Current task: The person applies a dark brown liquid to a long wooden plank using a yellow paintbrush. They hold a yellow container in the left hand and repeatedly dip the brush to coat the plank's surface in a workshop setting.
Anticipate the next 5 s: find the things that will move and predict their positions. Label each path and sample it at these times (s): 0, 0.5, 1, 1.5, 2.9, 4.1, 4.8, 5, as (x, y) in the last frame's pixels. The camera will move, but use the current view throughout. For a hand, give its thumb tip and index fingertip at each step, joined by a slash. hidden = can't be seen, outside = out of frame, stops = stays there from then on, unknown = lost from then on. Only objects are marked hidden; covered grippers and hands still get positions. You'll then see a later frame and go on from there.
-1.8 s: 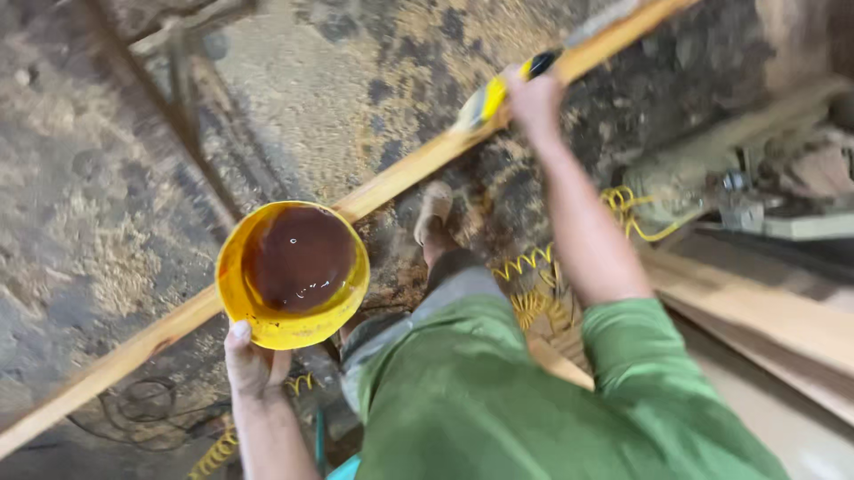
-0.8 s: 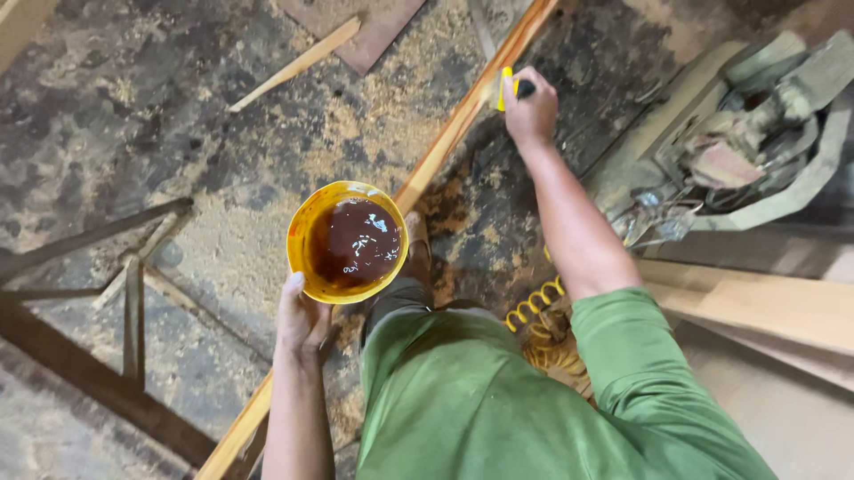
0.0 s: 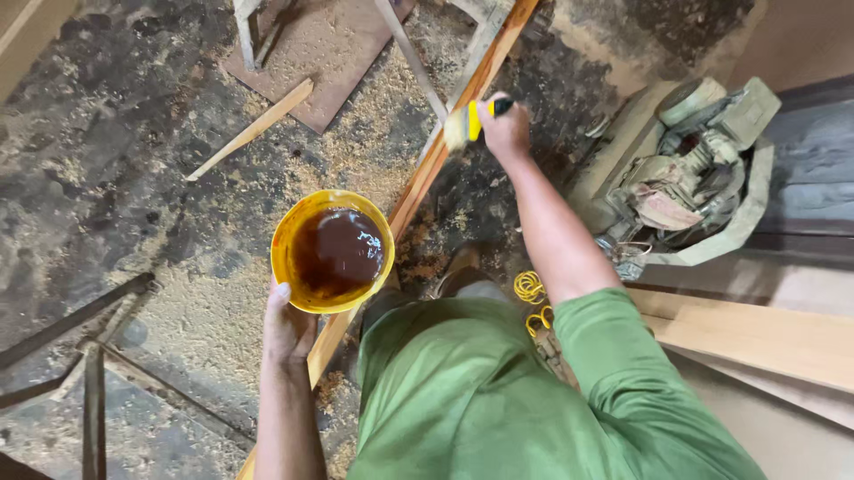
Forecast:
yellow plastic container: (332, 252) (394, 215) (449, 201) (448, 255) outside outside outside outside
yellow paintbrush: (474, 120) (539, 16) (514, 53) (491, 72) outside outside outside outside
left hand: (287, 288)/(297, 240) (369, 251)/(369, 219) (441, 236)/(421, 213) (452, 296)/(421, 266) outside outside outside outside
right hand: (479, 104)/(485, 110) (533, 18)/(539, 24) (518, 46)/(515, 46) (491, 83)/(492, 88) outside outside outside outside

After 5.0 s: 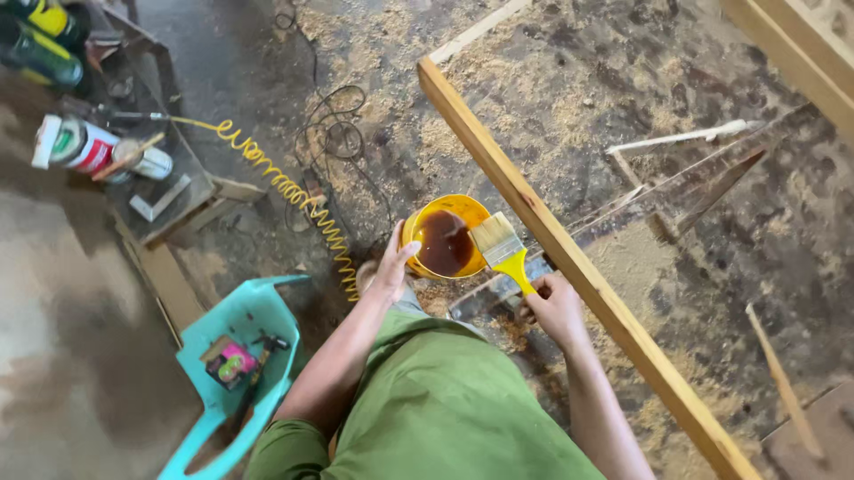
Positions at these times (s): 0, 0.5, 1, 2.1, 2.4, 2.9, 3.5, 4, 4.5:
yellow plastic container: (447, 237) (404, 178) (351, 120) (291, 133) (303, 139) (295, 142) (296, 138) (320, 128) (350, 147)
yellow paintbrush: (508, 259) (445, 193) (448, 134) (420, 113) (436, 140) (416, 106) (408, 95) (411, 83) (524, 238)
left hand: (418, 244)/(401, 220) (371, 170)/(382, 153) (316, 111)/(335, 101) (250, 125)/(275, 126) (262, 132)/(285, 132) (257, 135)/(279, 136) (257, 130)/(282, 130) (276, 120)/(299, 113) (313, 136)/(334, 123)
right hand: (529, 290)/(528, 291) (445, 216)/(456, 224) (438, 157)/(446, 157) (399, 135)/(410, 125) (408, 146)/(425, 141) (398, 124)/(410, 114) (399, 118)/(406, 110) (407, 105)/(405, 102) (509, 243)/(515, 240)

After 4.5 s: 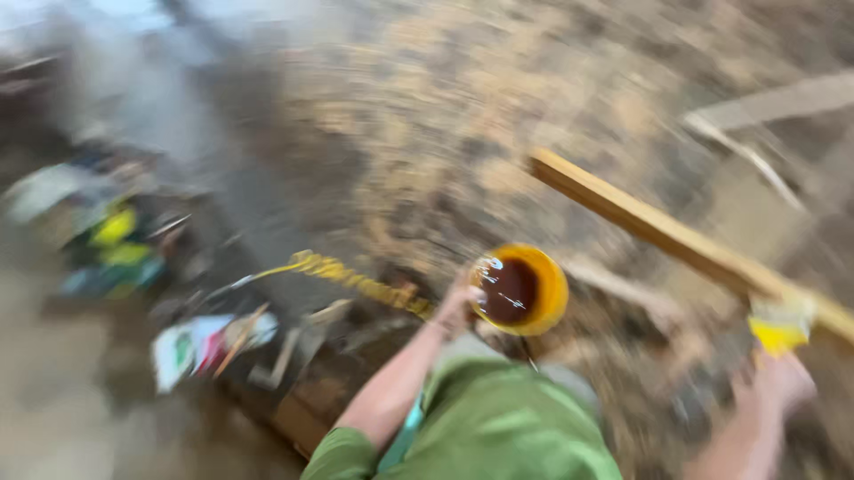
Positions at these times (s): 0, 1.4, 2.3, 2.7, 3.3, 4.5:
yellow plastic container: (519, 289) (655, 357) (607, 321) (593, 309) (583, 311) (743, 396)
yellow paintbrush: (779, 332) (752, 336) (699, 286) (834, 373) (722, 282) outside
left hand: (482, 296)/(480, 261) (613, 375)/(601, 337) (574, 326)/(581, 305) (560, 314)/(565, 289) (550, 316)/(561, 291) (691, 403)/(687, 383)
right hand: (759, 342)/(763, 335) (740, 362)/(744, 344) (691, 312)/(696, 296) (789, 373)/(805, 366) (715, 307)/(713, 297) outside

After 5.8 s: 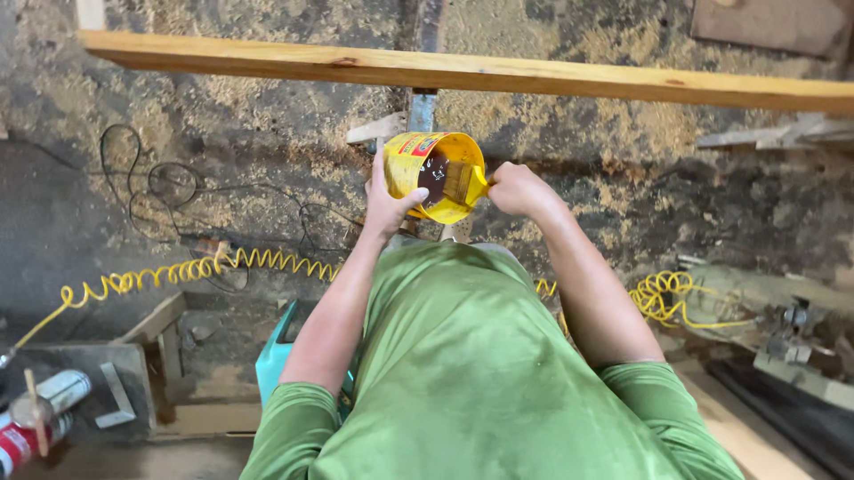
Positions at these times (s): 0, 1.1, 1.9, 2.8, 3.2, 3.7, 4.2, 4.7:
yellow plastic container: (432, 176) (403, 153) (465, 148) (538, 214) (544, 201) (588, 176) (700, 182) (734, 191)
yellow paintbrush: (471, 184) (461, 161) (668, 115) (571, 117) (762, 150) (646, 125) (840, 133) (809, 129)
left hand: (427, 194)/(385, 144) (371, 171)/(355, 138) (441, 170)/(429, 137) (533, 249)/(506, 210) (530, 228)/(517, 194) (573, 193)/(564, 165) (708, 204)/(667, 171) (754, 217)/(701, 181)
right hand: (496, 191)/(495, 190) (484, 196)/(479, 169) (659, 146)/(669, 127) (584, 149)/(580, 131) (731, 160)/(746, 150) (651, 152)/(652, 135) (830, 152)/(825, 145) (808, 150)/(803, 143)

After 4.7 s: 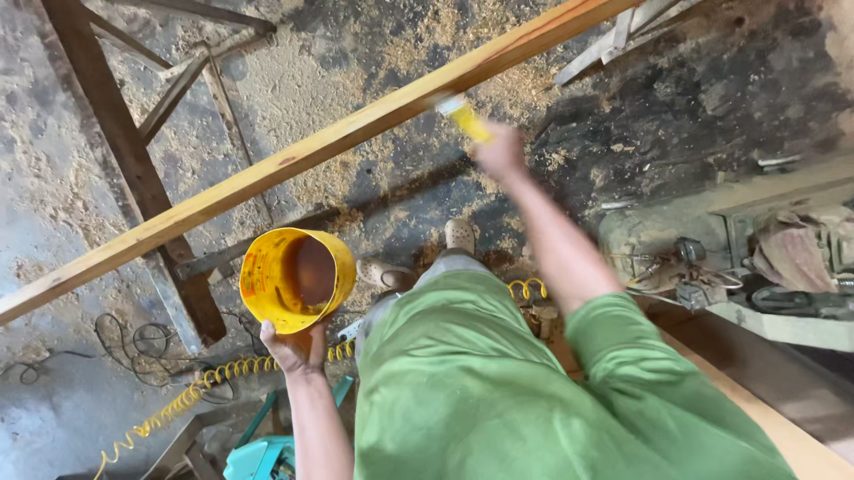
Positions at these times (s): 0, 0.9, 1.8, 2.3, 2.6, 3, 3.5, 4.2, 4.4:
yellow plastic container: (296, 279) (367, 222) (507, 176) (509, 180) (501, 173) (495, 151) (600, 90) (683, 68) (681, 59)
yellow paintbrush: (464, 117) (479, 108) (551, 73) (690, 8) (591, 51) outside (695, 17) outside outside
left hand: (269, 322)/(274, 279) (332, 252)/(348, 222) (496, 211)/(475, 175) (496, 213)/(478, 181) (479, 201)/(473, 172) (465, 177)/(470, 157) (577, 102)/(567, 83) (681, 79)/(632, 71) (674, 76)/(610, 65)
right hand: (477, 137)/(472, 130) (498, 134)/(494, 115) (569, 95)/(563, 88) (678, 43)/(682, 29) (618, 80)/(612, 66) (737, 17)/(734, 16) (710, 35)/(707, 31) outside outside

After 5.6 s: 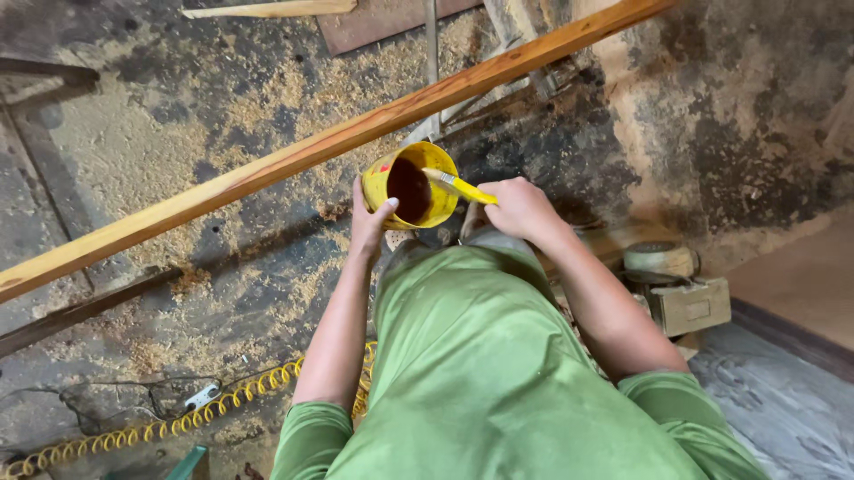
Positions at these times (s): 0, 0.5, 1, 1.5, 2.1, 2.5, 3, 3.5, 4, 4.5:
yellow plastic container: (410, 187) (435, 176) (434, 178) (447, 174) (448, 162) (476, 154) (516, 133) (548, 110) (611, 70) (680, 52)
yellow paintbrush: (459, 187) (472, 178) (484, 154) (582, 74) (476, 135) (656, 50) (577, 82) (685, 28) (655, 46) (670, 37)
left hand: (394, 203)/(359, 174) (431, 196)/(379, 165) (411, 196)/(381, 176) (426, 193)/(398, 169) (432, 185)/(419, 155) (461, 175)/(449, 144) (497, 146)/(491, 125) (532, 112)/(521, 98) (595, 66)/(581, 56) (678, 55)/(651, 42)
right hand: (490, 204)/(476, 191) (497, 177)/(496, 179) (517, 171)/(499, 154) (593, 106)/(593, 88) (502, 156)/(492, 135) (653, 80)/(662, 61) (588, 107)/(589, 88) (675, 57)/(684, 47) (662, 72)/(658, 63) (682, 54)/(670, 57)

